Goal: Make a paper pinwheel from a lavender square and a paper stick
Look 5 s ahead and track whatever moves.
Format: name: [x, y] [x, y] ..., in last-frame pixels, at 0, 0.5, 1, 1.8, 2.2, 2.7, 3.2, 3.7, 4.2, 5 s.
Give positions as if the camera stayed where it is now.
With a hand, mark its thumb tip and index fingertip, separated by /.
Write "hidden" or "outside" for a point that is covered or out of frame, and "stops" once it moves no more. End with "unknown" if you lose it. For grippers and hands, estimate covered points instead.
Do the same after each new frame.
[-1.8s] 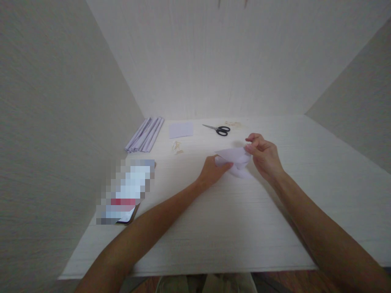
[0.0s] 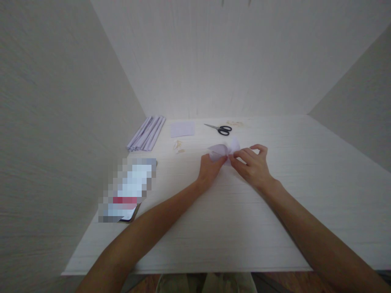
lavender paper pinwheel: [226, 152] [226, 152] [226, 152] [226, 152] [224, 153] [223, 153] [230, 158] stops
left hand: [226, 156]/[226, 159] [226, 156]/[226, 156] [226, 156]/[226, 157] [226, 155]/[226, 156] [224, 156]/[224, 155] [225, 154]/[224, 153] [228, 159]/[227, 159] [226, 157]/[226, 159] [214, 148]/[214, 149] [230, 163]/[228, 163]
right hand: [233, 159]/[229, 163] [232, 157]/[230, 160] [231, 156]/[231, 159] [232, 156]/[231, 160] [230, 162]/[227, 159] [229, 163]/[225, 158] [232, 160]/[234, 142] [231, 160]/[236, 146] stops

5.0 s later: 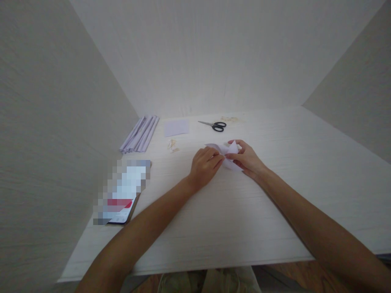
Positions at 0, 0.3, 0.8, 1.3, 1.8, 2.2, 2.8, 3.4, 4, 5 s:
left hand: [223, 159]/[222, 159] [224, 158]/[222, 160] [224, 158]/[222, 160] [225, 161]/[225, 157] [222, 155]/[222, 146] [214, 146]/[213, 146] [222, 156]/[224, 155] [222, 156]/[222, 156] [223, 155]/[222, 157] [223, 153]/[219, 160]

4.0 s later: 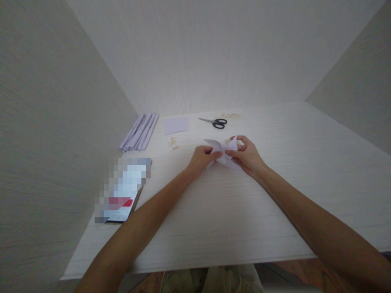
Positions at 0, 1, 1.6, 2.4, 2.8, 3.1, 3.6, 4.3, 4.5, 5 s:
lavender paper pinwheel: [223, 152] [224, 151] [223, 152] [223, 152] [222, 151] [221, 150] [219, 153] [213, 173] [215, 175] [215, 176]
left hand: [223, 153]/[222, 155] [223, 151]/[220, 158] [223, 151]/[220, 157] [222, 153]/[222, 155] [222, 153]/[221, 155] [219, 151]/[219, 153] [215, 154]/[219, 153] [208, 171]/[214, 166] [211, 173]/[215, 167] [211, 175]/[216, 169]
right hand: [226, 152]/[233, 140] [225, 151]/[233, 140] [225, 152]/[232, 140] [225, 151]/[233, 140] [225, 151]/[232, 140] [233, 139]/[235, 139] [228, 142]/[231, 139] [172, 144]/[173, 145] [169, 150]/[170, 149] [173, 147]/[174, 149]

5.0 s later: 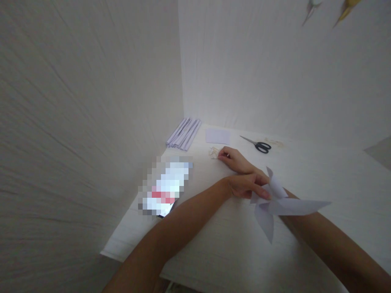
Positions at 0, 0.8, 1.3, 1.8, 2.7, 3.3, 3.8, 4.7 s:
lavender paper pinwheel: [274, 204] [264, 165] [271, 168] [274, 173] [274, 174] [274, 172] [276, 171] [272, 172]
small thin pin: [218, 157] [294, 178] [282, 172] [279, 176] [279, 176] [280, 175] [279, 174] [275, 175]
left hand: [271, 202]/[274, 197] [264, 165]/[260, 165] [268, 170]/[265, 172] [271, 175]/[270, 175] [272, 178]/[270, 176] [273, 180]/[271, 175] [269, 174]/[272, 175] [269, 175]/[267, 175]
right hand: [220, 157]/[220, 159] [298, 174]/[301, 174] [286, 177]/[283, 173] [282, 176]/[281, 180] [282, 176]/[281, 180] [284, 176]/[283, 179] [283, 175]/[282, 179] [278, 176]/[278, 180]

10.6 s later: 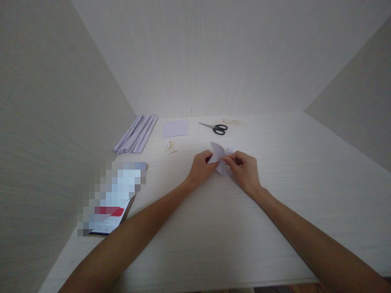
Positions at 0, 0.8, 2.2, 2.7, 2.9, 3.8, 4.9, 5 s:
lavender paper pinwheel: [221, 157] [222, 157] [221, 152] [220, 153] [220, 153] [219, 165] stops
left hand: [219, 160]/[218, 163] [219, 161]/[218, 163] [219, 155]/[219, 155] [219, 157]/[219, 158] [219, 158]/[220, 157] [217, 166]/[217, 168] stops
right hand: [223, 158]/[225, 163] [222, 160]/[223, 162] [225, 165]/[223, 172] [227, 161]/[223, 165] [227, 160]/[222, 160] stops

